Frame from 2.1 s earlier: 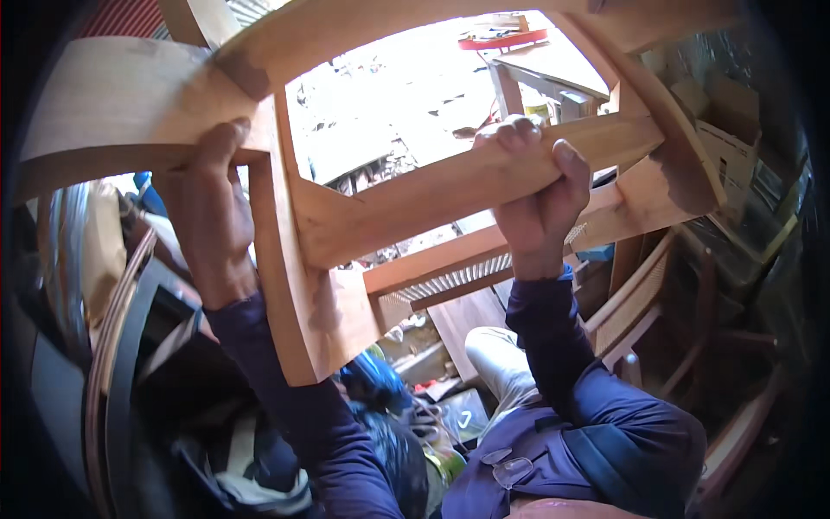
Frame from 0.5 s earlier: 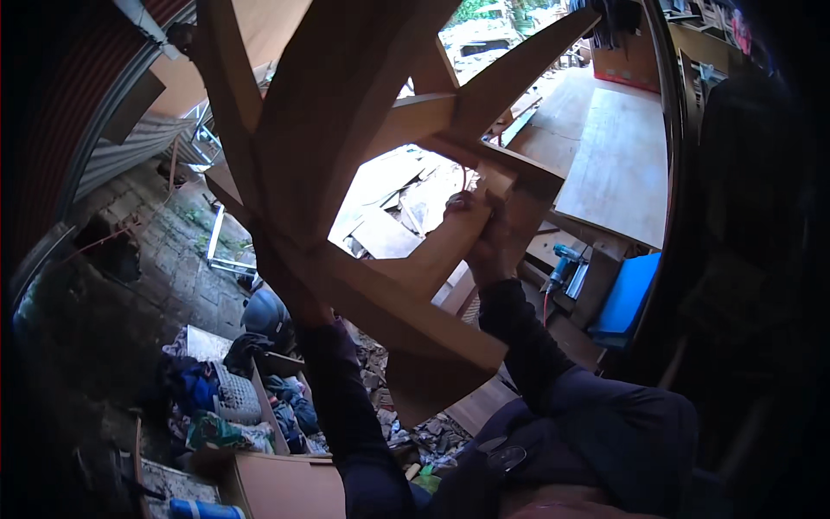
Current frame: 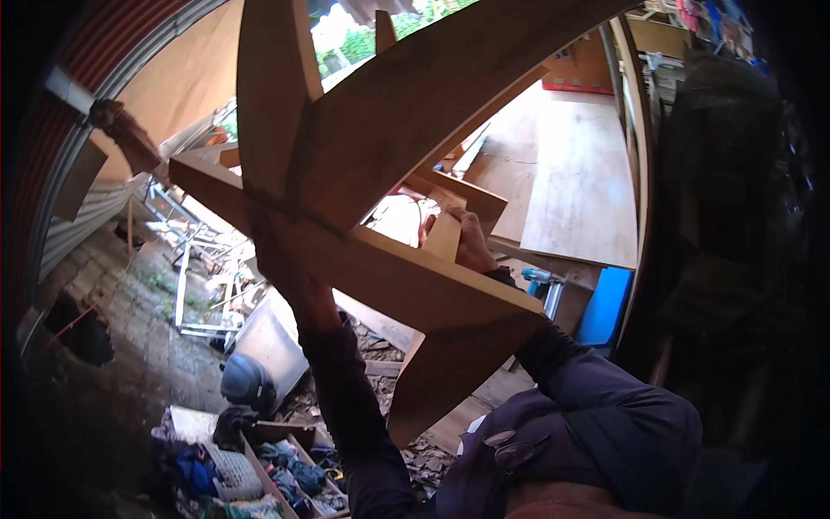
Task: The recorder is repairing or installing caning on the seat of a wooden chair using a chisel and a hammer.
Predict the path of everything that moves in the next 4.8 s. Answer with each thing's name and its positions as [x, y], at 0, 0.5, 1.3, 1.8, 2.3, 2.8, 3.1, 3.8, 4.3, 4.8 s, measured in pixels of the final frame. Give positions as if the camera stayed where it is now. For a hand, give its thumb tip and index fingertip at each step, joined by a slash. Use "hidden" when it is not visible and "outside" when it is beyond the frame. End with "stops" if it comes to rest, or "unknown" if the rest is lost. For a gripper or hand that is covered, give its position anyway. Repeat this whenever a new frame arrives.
wooden chair with cane backrest: [376, 259] [410, 185] [464, 151] [499, 157] [510, 158] [535, 160] [525, 160] [514, 198] [499, 186] [512, 156]
left hand: [308, 223]/[268, 202] [317, 140]/[313, 127] [407, 62]/[405, 65] [464, 51]/[453, 57] [564, 66]/[540, 66] [601, 87]/[579, 76] [603, 108]/[590, 93] [423, 232]/[421, 243] [405, 213]/[403, 225] [430, 188]/[430, 198]
right hand: [449, 209]/[439, 211] [457, 173]/[454, 169] [487, 143]/[479, 146] [556, 234]/[550, 228] [543, 304]/[573, 284] [582, 268]/[601, 250] [592, 287]/[602, 271] [566, 275]/[568, 272] [536, 258]/[540, 256] [558, 209]/[561, 210]

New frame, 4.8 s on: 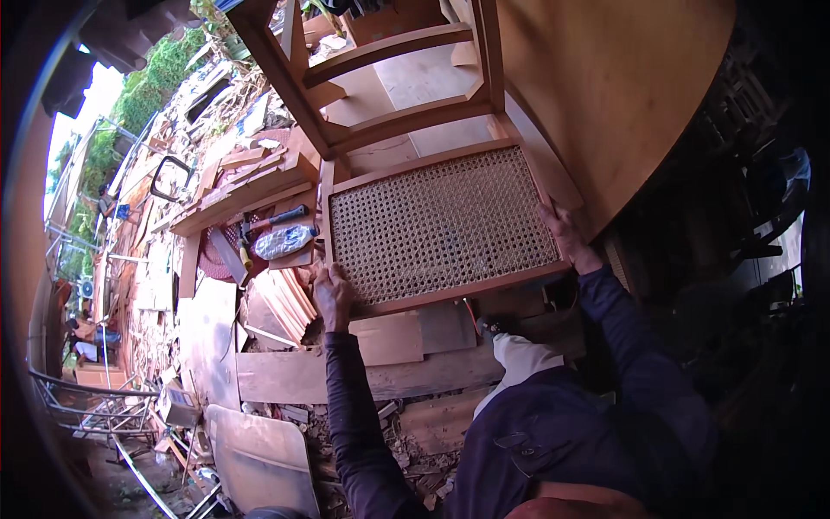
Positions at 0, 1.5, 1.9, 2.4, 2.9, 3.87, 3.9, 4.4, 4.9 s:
wooden chair with cane backrest: [418, 156] [415, 134] stops
thin-framed eyeglasses: hidden hidden hidden hidden hidden [441, 321] [437, 320] [455, 246] [414, 249]
left hand: [333, 266]/[338, 277] [353, 214]/[354, 217] [356, 213]/[356, 225] [354, 209]/[356, 219] [368, 188]/[359, 179] [369, 320]/[368, 316] [370, 320]/[369, 316] [385, 297]/[384, 288] [392, 296]/[386, 269]
right hand: [540, 209]/[534, 204] [508, 149]/[507, 156] [514, 153]/[511, 155] [516, 154]/[514, 160] [515, 142]/[495, 147] [479, 319]/[432, 343] [477, 320]/[429, 343] [519, 181]/[483, 136] [442, 243]/[420, 218]

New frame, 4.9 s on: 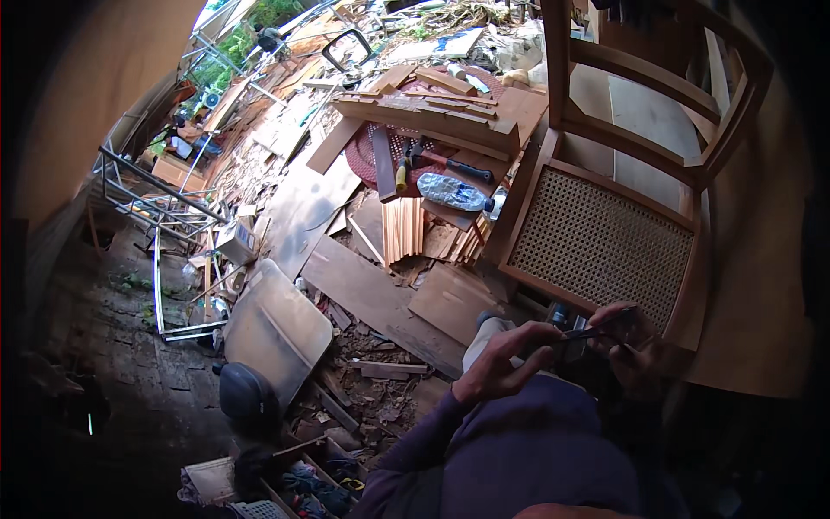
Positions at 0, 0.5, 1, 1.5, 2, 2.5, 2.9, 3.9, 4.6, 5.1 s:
wooden chair with cane backrest: [620, 175] [620, 175] [620, 175] [620, 175] [620, 175] [620, 175] [627, 166] [619, 183] [628, 194] [620, 183]
chisel with yellow and black handle: [402, 166] [402, 166] [402, 166] [402, 166] [402, 166] [402, 166] [402, 166] [402, 166] [399, 146] [386, 149]
thin-framed eyeglasses: [590, 333] [569, 350] [600, 325] [677, 364] [726, 369] hidden hidden hidden hidden hidden
left hand: [546, 352]/[557, 328] [527, 361]/[532, 349] [547, 327]/[548, 315] [618, 369]/[615, 351] [628, 399]/[658, 339] [615, 286]/[588, 224] [537, 227]/[532, 217] [483, 136]/[486, 106] [404, 148]/[393, 137] [395, 139]/[391, 150]
right hand: [614, 351]/[609, 310] [618, 343]/[604, 315] [636, 298]/[637, 294] [721, 382]/[730, 363] [748, 391]/[752, 380] [766, 279]/[770, 253] [690, 247]/[704, 232] [682, 224]/[688, 208] [683, 241]/[686, 222] [689, 237]/[693, 214]

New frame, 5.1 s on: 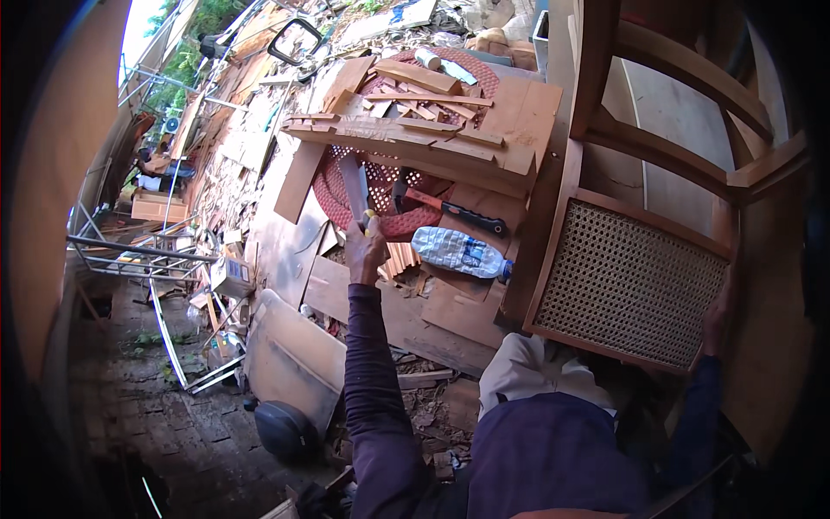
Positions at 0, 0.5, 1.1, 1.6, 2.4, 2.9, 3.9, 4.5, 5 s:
wooden chair with cane backrest: [652, 208] [688, 213] [706, 214] [705, 212] [717, 223] [730, 218] [739, 209] [737, 211] [744, 218]
chisel with yellow and black handle: [367, 211] [677, 309] [703, 304] [707, 304] [703, 296] [689, 263] [702, 224] stops
left hand: [377, 215]/[375, 226] [692, 330]/[690, 339] [717, 326]/[712, 325] [723, 323]/[718, 328] [724, 323]/[721, 325] [709, 298]/[717, 282] [720, 244]/[732, 240] [721, 243]/[733, 240] [724, 249]/[735, 245]
right hand: [726, 298]/[734, 273] [715, 328]/[719, 318] [714, 340]/[712, 335] [708, 339]/[711, 332] [717, 346]/[716, 334] [723, 334]/[725, 328] [728, 313]/[730, 320] stops

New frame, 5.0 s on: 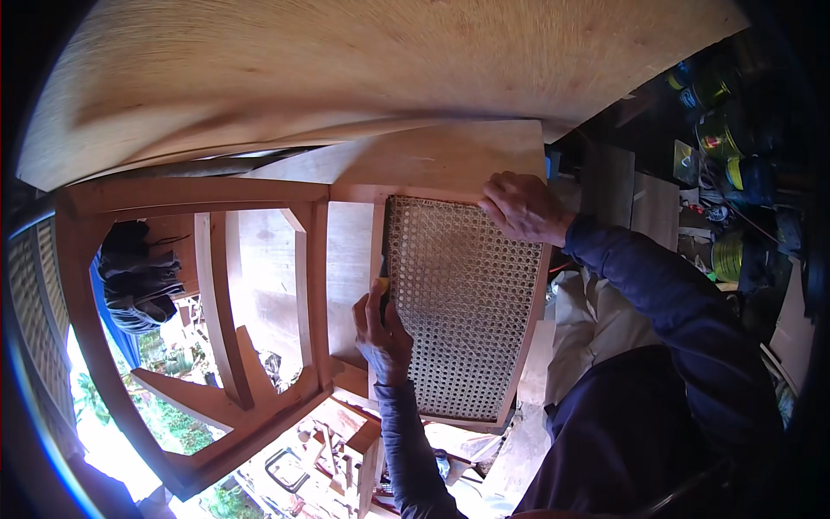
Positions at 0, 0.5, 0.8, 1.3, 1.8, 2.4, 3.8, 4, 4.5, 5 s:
chisel with yellow and black handle: [384, 270] [386, 269] [381, 266] [365, 272] [386, 271] [385, 271] [402, 282] [398, 278] [394, 287] [392, 285]
left hand: [389, 302]/[377, 281] [389, 299]/[377, 279] [382, 299]/[371, 276] [371, 309]/[358, 286] [388, 303]/[378, 281] [387, 301]/[377, 280] [402, 310]/[394, 295] [397, 306]/[392, 291] [393, 314]/[387, 302] [392, 307]/[385, 295]

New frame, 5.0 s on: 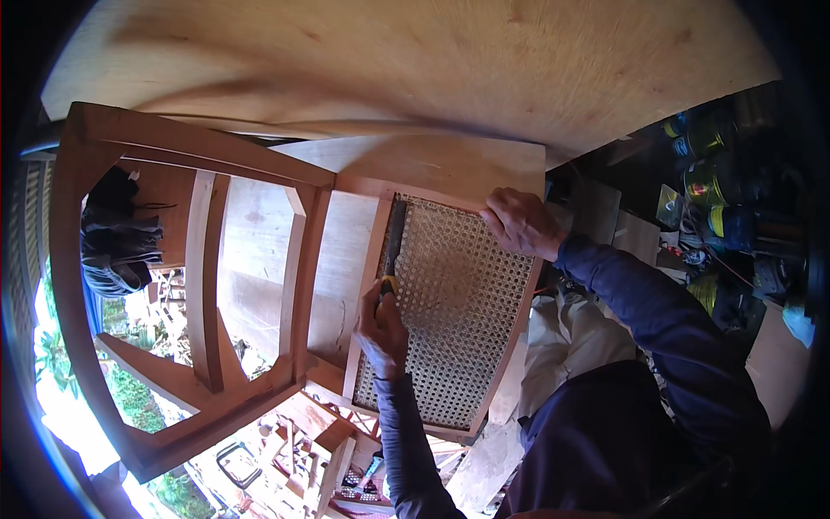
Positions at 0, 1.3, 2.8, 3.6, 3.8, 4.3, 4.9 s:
wooden chair with cane backrest: [322, 279] [319, 282] [317, 281] [326, 289] [344, 303] [344, 303] [350, 312]
chisel with yellow and black handle: [389, 271] [381, 272] [368, 259] [452, 278] [443, 315] [462, 320] [499, 283]
left hand: [386, 293]/[380, 280] [380, 292]/[375, 278] [357, 277]/[354, 265] [461, 301]/[462, 285] [463, 326]/[448, 316] [481, 331]/[468, 323] [523, 294]/[498, 293]
right hand: [488, 212]/[497, 207] [477, 220]/[487, 215] [482, 214]/[491, 209] [483, 223]/[479, 214] [460, 224]/[452, 216] [440, 221]/[437, 218] [513, 236]/[502, 219]

